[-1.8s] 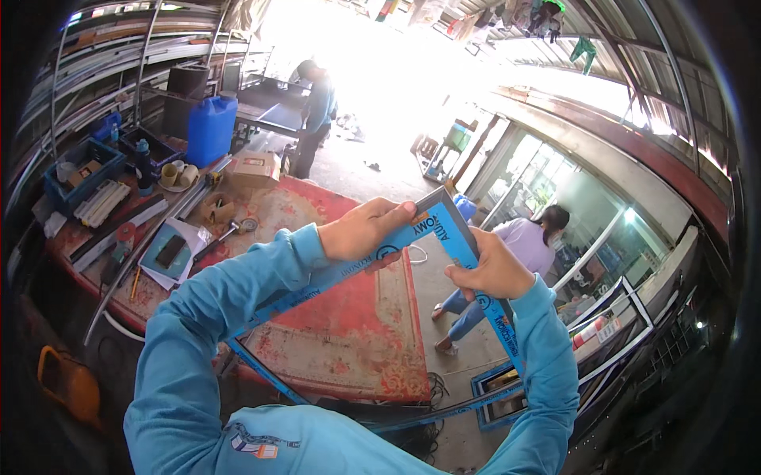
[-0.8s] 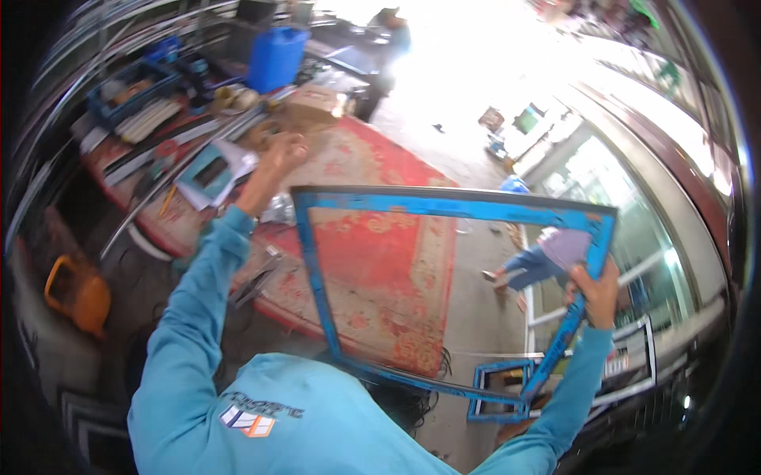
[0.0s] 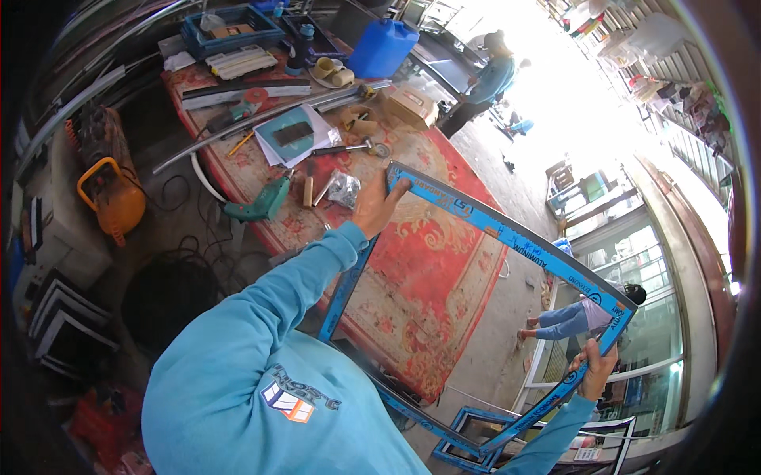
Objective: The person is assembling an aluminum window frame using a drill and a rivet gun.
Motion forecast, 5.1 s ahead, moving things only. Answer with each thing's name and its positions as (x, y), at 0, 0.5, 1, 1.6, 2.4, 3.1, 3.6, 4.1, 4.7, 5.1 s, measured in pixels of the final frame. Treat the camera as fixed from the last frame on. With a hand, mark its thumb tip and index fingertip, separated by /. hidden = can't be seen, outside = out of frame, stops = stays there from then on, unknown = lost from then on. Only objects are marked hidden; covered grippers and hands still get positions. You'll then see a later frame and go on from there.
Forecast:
aluminum window frame: (464, 311) (459, 318) (483, 316) (537, 303) (532, 305) (490, 320) (479, 315) (451, 305) (403, 314) (391, 323)
left hand: (408, 190)/(390, 173) (403, 194)/(377, 187) (372, 183)/(366, 170) (612, 238)/(613, 211) (579, 304)/(563, 282) (481, 333)/(502, 314) (462, 320)/(478, 311) (406, 315)/(405, 306) (310, 372)/(354, 315) (324, 358)/(337, 351)
right hand: (593, 339)/(598, 339) (593, 343)/(596, 344) (589, 332)/(595, 329) (600, 305)/(612, 286) (560, 329)/(574, 315) (494, 341)/(506, 326) (474, 335)/(488, 319) (437, 337)/(445, 321) (373, 372)/(379, 351) (339, 390)/(360, 365)

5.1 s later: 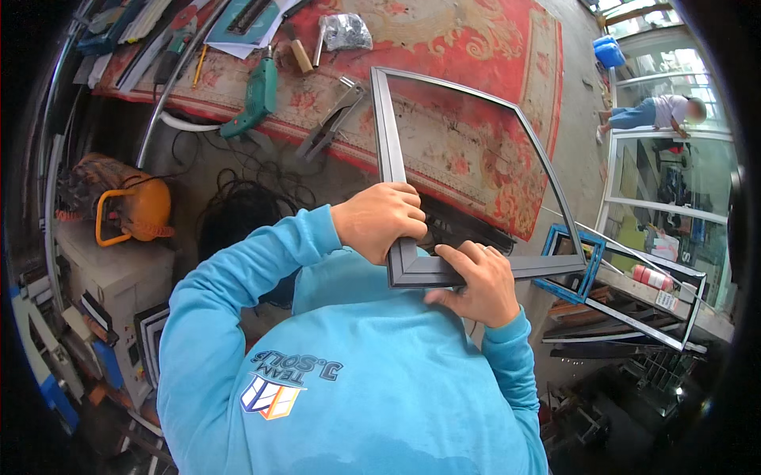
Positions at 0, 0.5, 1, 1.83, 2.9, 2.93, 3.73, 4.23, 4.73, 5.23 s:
aluminum window frame: (470, 180) (470, 179) (474, 181) (563, 117) (570, 87) (571, 88) (561, 91) (485, 119) (469, 116) (470, 113)
left hand: (400, 253)/(413, 240) (396, 252)/(405, 239) (401, 249)/(417, 243) (573, 146)/(583, 128) (665, 39)/(629, 61) (664, 38)/(629, 60) (577, 99)/(563, 100) (417, 141)/(416, 109) (394, 164)/(393, 118) (397, 160)/(393, 123)
right hand: (429, 294)/(446, 251) (423, 289)/(443, 244) (430, 293)/(454, 243) (629, 192)/(605, 142) (684, 93)/(643, 108) (684, 94)/(642, 108) (579, 155)/(572, 117) (425, 173)/(435, 147) (411, 168)/(417, 145) (423, 173)/(434, 152)

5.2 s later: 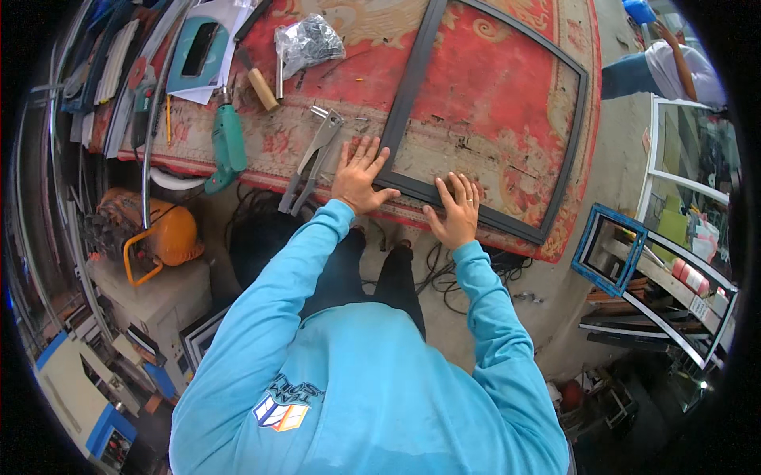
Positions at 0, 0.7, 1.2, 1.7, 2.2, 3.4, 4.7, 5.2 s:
green electric drill: (227, 142) (225, 138) (230, 129) (226, 169) (351, 264) (392, 220) (368, 212) (356, 199)
left hand: (397, 194)/(387, 149) (260, 144)/(232, 125) (245, 126)/(219, 120) (235, 160)/(223, 156) (322, 248)/(319, 228) (394, 190)/(397, 160) stops
right hand: (429, 207)/(440, 180) (426, 258)/(426, 243) (395, 268)/(394, 254) (378, 288)/(379, 266) (359, 295)/(367, 251) (418, 249)/(447, 213) (404, 242)/(427, 201) (398, 224)/(419, 190)

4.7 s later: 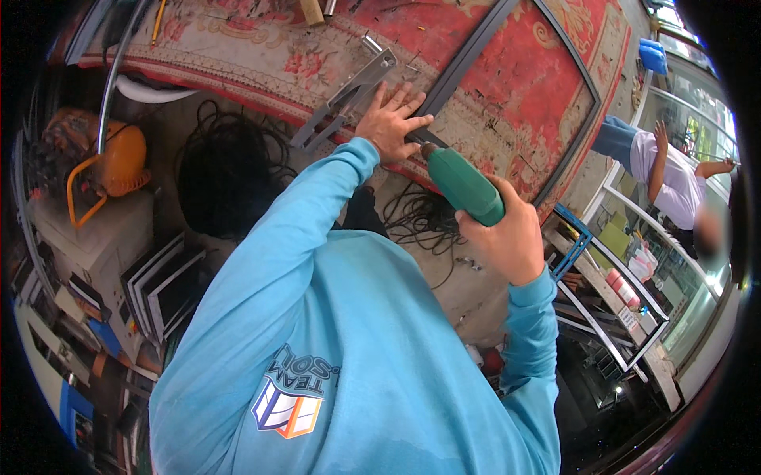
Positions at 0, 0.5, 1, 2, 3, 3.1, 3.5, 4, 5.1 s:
green electric drill: (463, 184) (462, 170) (458, 170) (471, 185) (461, 165) (461, 165) (461, 161) (462, 154) (454, 144)
right hand: (466, 214)/(488, 180) (469, 198)/(487, 169) (465, 201)/(481, 161) (475, 215)/(496, 173) (468, 195)/(489, 159) (469, 194)/(488, 159) (468, 191)/(488, 154) (470, 181)/(487, 151) (463, 172)/(486, 139)

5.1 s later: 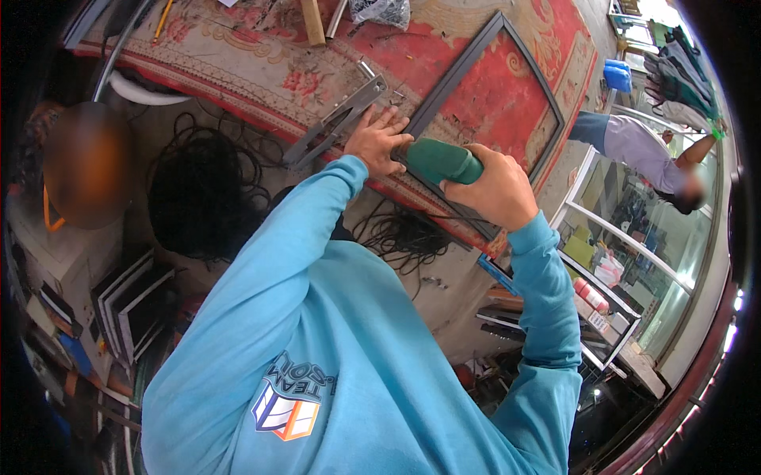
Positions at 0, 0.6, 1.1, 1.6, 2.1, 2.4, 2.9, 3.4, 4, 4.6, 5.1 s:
green electric drill: (441, 163) (439, 166) (489, 221) (456, 285) (448, 250) (321, 183) (261, 82) (249, 79) (256, 91) stops
hand rivet gun: (337, 120) (337, 120) (337, 120) (337, 120) (337, 120) (337, 120) (345, 113) (385, 142) (428, 201) (463, 254) (464, 245)
small metal rivet: hidden hidden hidden hidden hidden hidden hidden hidden hidden (463, 193) (484, 199)
left hand: (401, 169)/(410, 137) (401, 168)/(411, 137) (397, 166)/(409, 138) (400, 192)/(399, 180) (431, 237)/(436, 225) (337, 169)/(314, 145) (273, 106)/(263, 61) (296, 77)/(289, 49) (391, 107)/(392, 97) (465, 177)/(463, 182) (488, 189)/(485, 190)
right hand: (450, 186)/(467, 158) (450, 191)/(464, 159) (490, 246)/(504, 216) (456, 302)/(464, 284) (442, 290)/(464, 254) (427, 264)/(424, 232) (335, 120)/(375, 113) (369, 136)/(378, 123) (389, 321)/(393, 320) (437, 269)/(444, 258) (440, 268)/(446, 249)

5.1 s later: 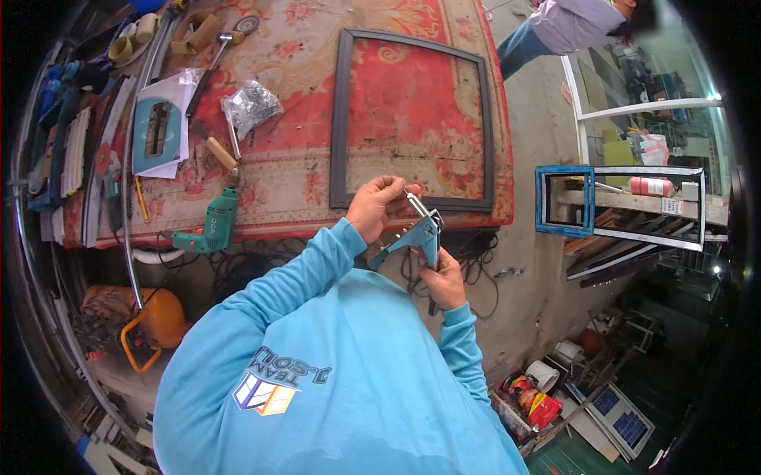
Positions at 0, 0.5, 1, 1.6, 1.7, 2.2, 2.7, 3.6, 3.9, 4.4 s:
hand rivet gun: (421, 239) (394, 239) (364, 234) (358, 225) (359, 224) (355, 227) (360, 235) (362, 243) (366, 240) (360, 240)
small metal rivet: (405, 191) (373, 193) hidden hidden hidden hidden hidden hidden hidden hidden
left hand: (400, 181)/(403, 183) (366, 189)/(367, 184) (342, 210)/(335, 186) (342, 211)/(337, 187) (342, 211)/(337, 187) (341, 212)/(336, 190) (341, 201)/(364, 214) (339, 199)/(361, 213) (336, 199)/(359, 212) (333, 199)/(357, 209)
right hand: (423, 270)/(418, 250) (392, 240)/(391, 228) (362, 225)/(373, 232) (358, 234)/(371, 228) (356, 237)/(367, 226) (348, 233)/(359, 237) (359, 244)/(374, 232) (360, 271)/(371, 264) (368, 273)/(377, 266) (364, 266)/(371, 259)

